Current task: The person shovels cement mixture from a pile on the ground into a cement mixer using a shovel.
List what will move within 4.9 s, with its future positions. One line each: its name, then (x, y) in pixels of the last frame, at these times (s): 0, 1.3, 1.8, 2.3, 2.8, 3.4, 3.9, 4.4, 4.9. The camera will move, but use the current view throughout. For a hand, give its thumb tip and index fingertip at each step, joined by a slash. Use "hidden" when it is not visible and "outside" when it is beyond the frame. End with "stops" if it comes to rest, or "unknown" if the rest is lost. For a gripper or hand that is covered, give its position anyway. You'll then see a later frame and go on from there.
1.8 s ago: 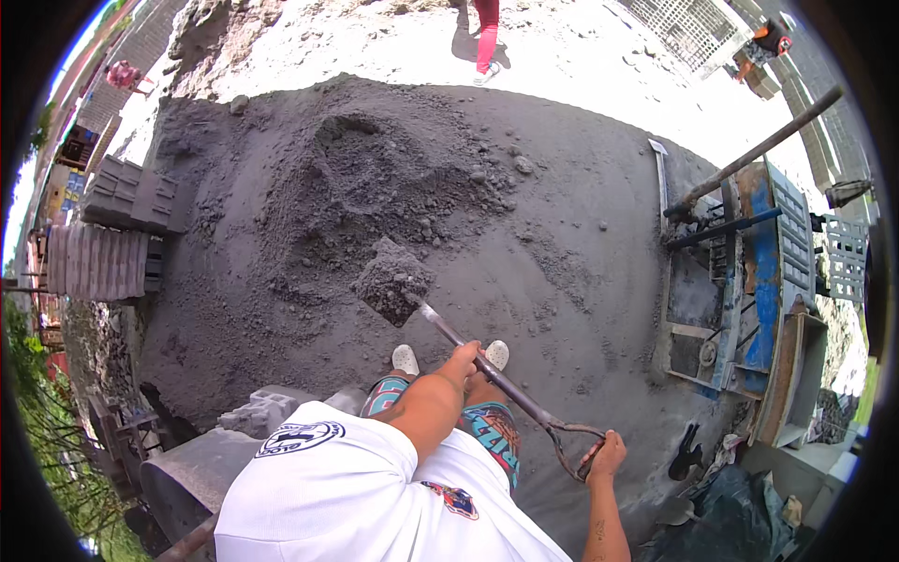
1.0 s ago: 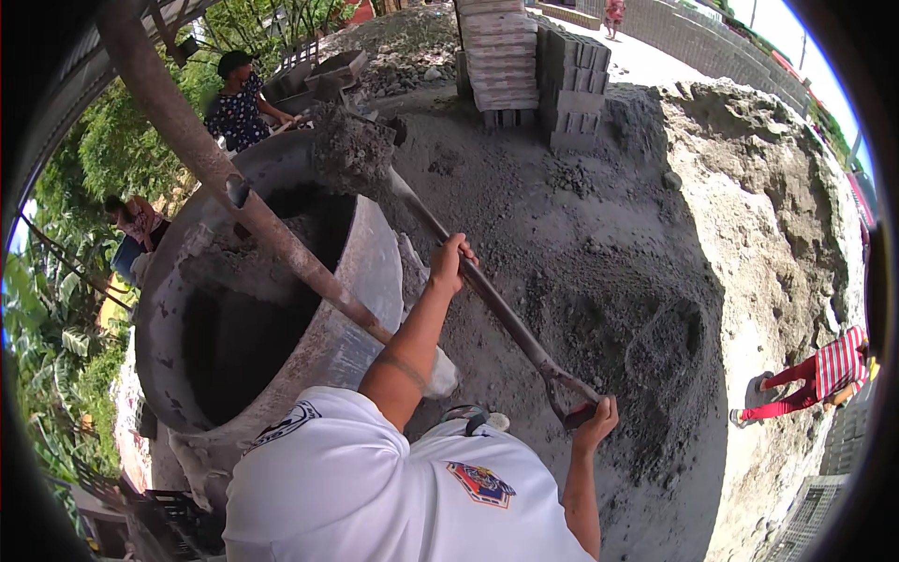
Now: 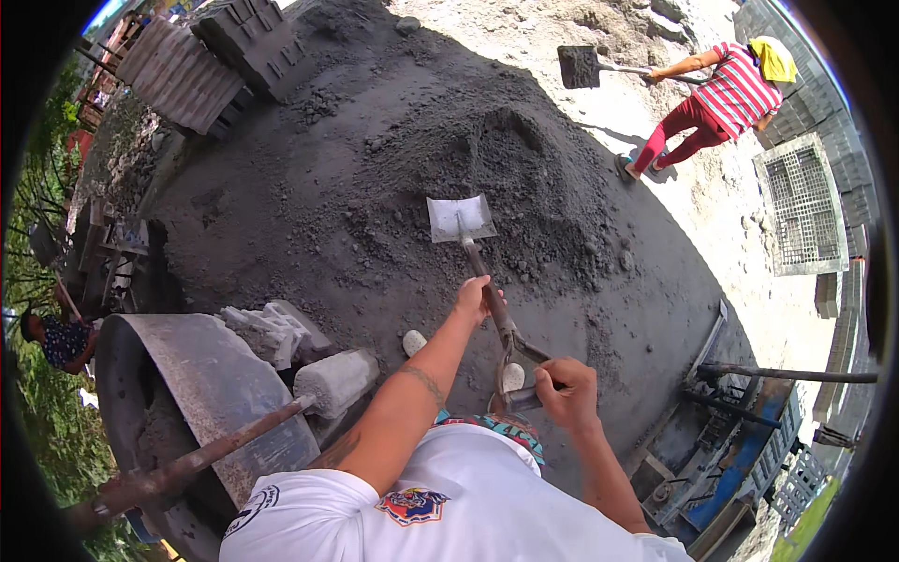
metal shovel with D-handle: (485, 281) (430, 151) (433, 206) (488, 249) (518, 265) (497, 298) (565, 404) (460, 335) (191, 324)
left hand: (487, 278)/(493, 280) (417, 181)/(414, 183) (418, 261)/(420, 256) (486, 339)/(489, 321) (508, 281)/(499, 288) (497, 302)/(495, 304) (573, 401)/(570, 405) (477, 327)/(477, 333) (187, 298)/(193, 305)
right hand: (541, 366)/(546, 373) (426, 159)/(424, 162) (431, 252)/(439, 249) (502, 317)/(501, 321) (583, 338)/(575, 344) (546, 422)/(538, 423) (629, 533)/(617, 536) (600, 442)/(588, 450) (405, 289)/(411, 295)

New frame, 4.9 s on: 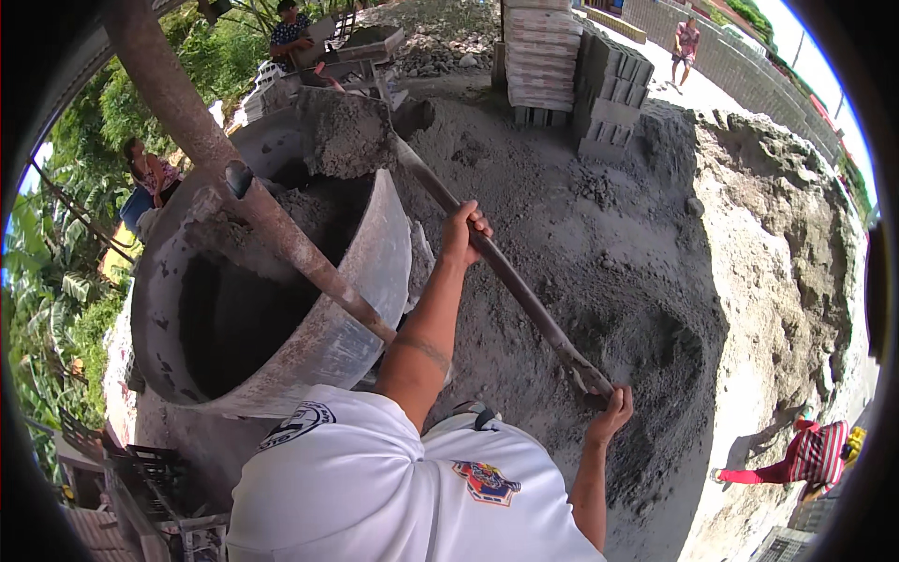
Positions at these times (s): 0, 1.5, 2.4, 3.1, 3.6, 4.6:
metal shovel with D-handle: (464, 225) (667, 412) (700, 381) (630, 429) (631, 460) (592, 462)
left hand: (473, 205)/(470, 215) (632, 435)/(634, 426) (695, 415)/(691, 408) (569, 476)/(579, 469) (569, 520)/(577, 509) (587, 459)/(584, 458)
right hand: (622, 392)/(607, 395) (660, 418)/(651, 428) (713, 404)/(713, 402) (584, 473)/(578, 473) (582, 512)/(573, 512) outside/(527, 558)

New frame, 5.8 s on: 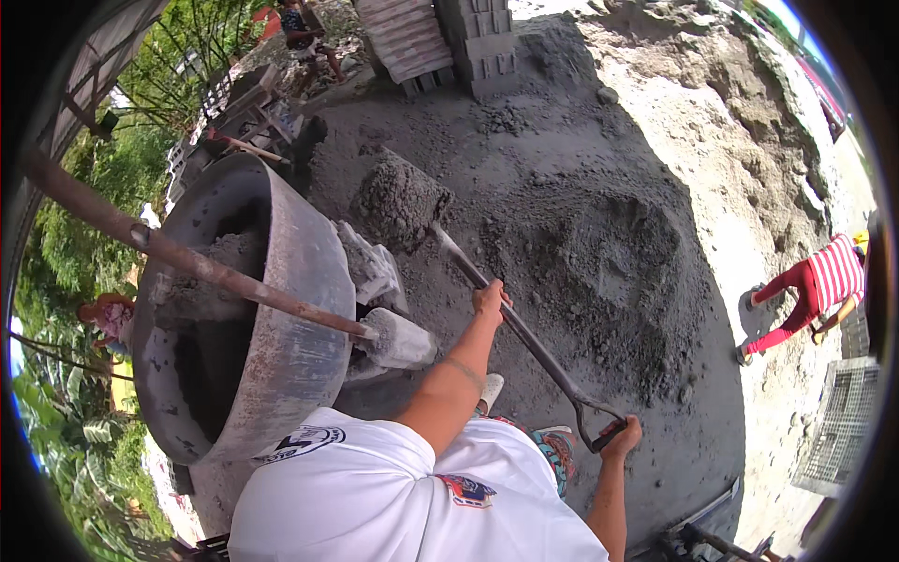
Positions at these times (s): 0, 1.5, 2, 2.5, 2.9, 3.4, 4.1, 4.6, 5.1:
metal shovel with D-handle: (492, 298) (669, 353) (657, 294) (673, 259) (654, 278) (619, 329) (633, 417) (603, 386) (612, 454)
left hand: (501, 284)/(498, 291) (653, 376)/(649, 379) (628, 323)/(628, 315) (649, 278)/(646, 274) (621, 304)/(615, 305) (570, 385)/(578, 377) (609, 413)/(595, 408) (596, 387)/(591, 388) (609, 452)/(605, 454)
right hand: (632, 418)/(623, 424) (678, 397)/(670, 410) (651, 306)/(647, 318) (664, 265)/(660, 273) (634, 301)/(637, 298) (581, 382)/(576, 386) (615, 501)/(607, 495) (568, 490)/(562, 484) outside

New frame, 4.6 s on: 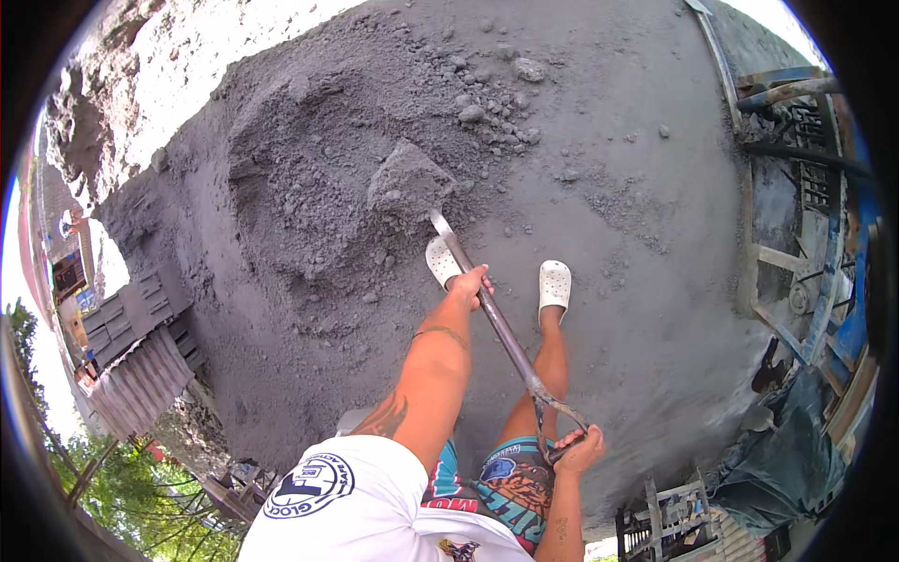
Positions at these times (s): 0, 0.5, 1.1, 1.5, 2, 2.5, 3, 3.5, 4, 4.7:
metal shovel with D-handle: (478, 285) (580, 346) (405, 433) outside (331, 545) (429, 481) (278, 415) (258, 379) (266, 342) (392, 346)
left hand: (486, 262)/(486, 270) (585, 305)/(586, 312) (403, 401)/(410, 402) (305, 560)/(313, 560) (313, 514)/(325, 518) (443, 364)/(451, 368) (326, 448)/(329, 431) (312, 422)/(310, 415) (318, 389)/(318, 383) (493, 451)/(478, 425)
right hand: (600, 425)/(586, 431) (750, 455)/(736, 465) (616, 429)/(611, 438) (331, 554)/(348, 542) (382, 554)/(397, 537) outside (301, 432)/(326, 433) (286, 419)/(284, 412) (299, 381)/(288, 368) (491, 411)/(501, 404)

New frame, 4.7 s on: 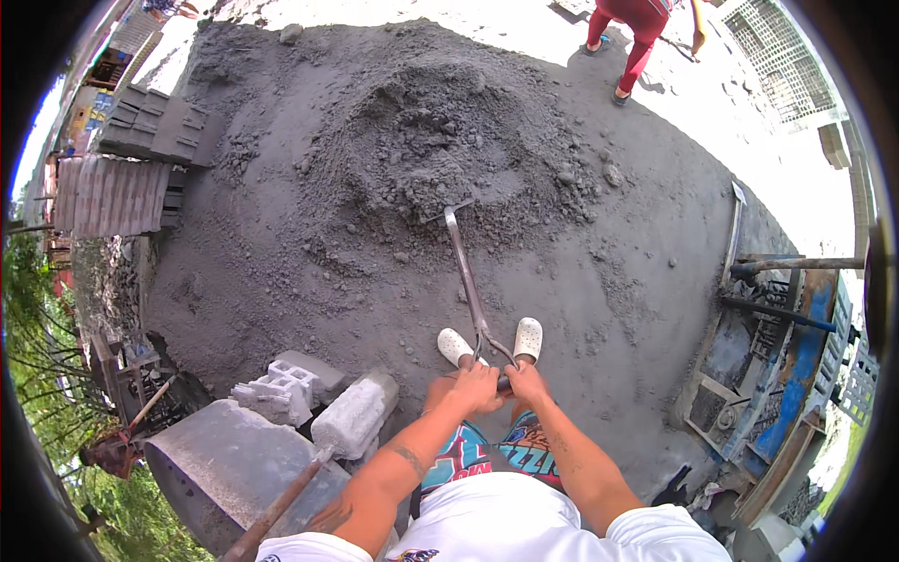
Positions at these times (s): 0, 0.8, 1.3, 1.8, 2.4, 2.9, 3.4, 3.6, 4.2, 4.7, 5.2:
metal shovel with D-handle: (465, 274) (482, 271) (493, 307) (549, 389) (281, 376) (227, 470) (235, 437) (236, 447) (245, 445) (233, 439) (229, 491)
left hand: (504, 399)/(497, 374) (490, 269)/(487, 276) (508, 306)/(505, 310) (565, 367)/(564, 371) (287, 362)/(296, 365) (213, 459)/(222, 458) (221, 442)/(233, 445) (225, 460)/(238, 464) (236, 465)/(247, 464) (220, 464)/(232, 463) (212, 502)/(222, 501)
right hand: (514, 366)/(516, 369) (546, 400)/(532, 406) (590, 443)/(577, 448) (666, 503)/(653, 512) (503, 338)/(497, 355) (348, 419)/(368, 402) (438, 393)/(439, 381) (439, 378)/(438, 359) (408, 346)/(405, 352) (397, 340)/(397, 350) (333, 392)/(341, 396)

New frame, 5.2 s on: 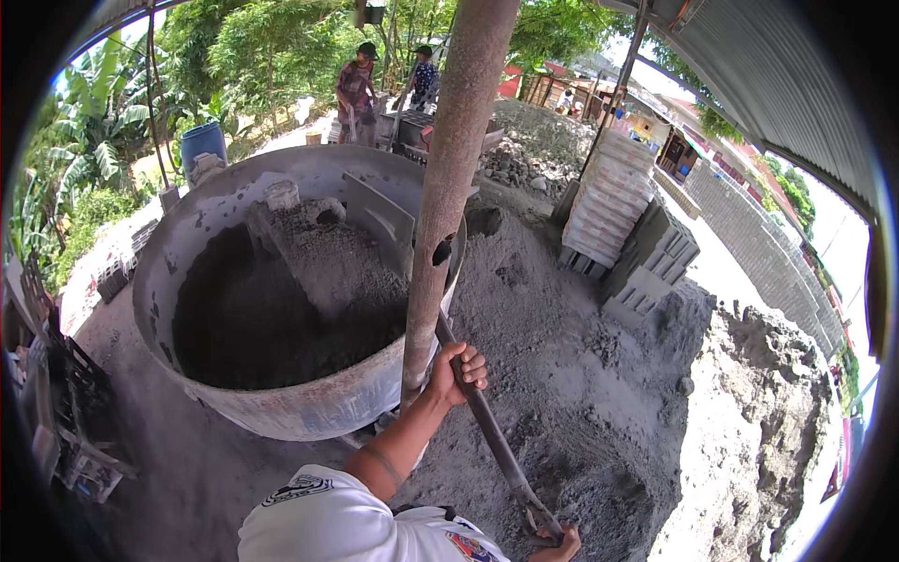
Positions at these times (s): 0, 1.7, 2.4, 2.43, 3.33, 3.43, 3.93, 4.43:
metal shovel with D-handle: (458, 365) (449, 368) (527, 356) (539, 366) outside outside outside outside
left hand: (462, 344)/(461, 361) (461, 368)/(463, 385) (558, 367)/(560, 384) (568, 371)/(570, 387) outside outside outside outside
right hand: (572, 533)/(560, 532) (549, 539)/(550, 534) (575, 561)/(560, 561) outside outside unknown

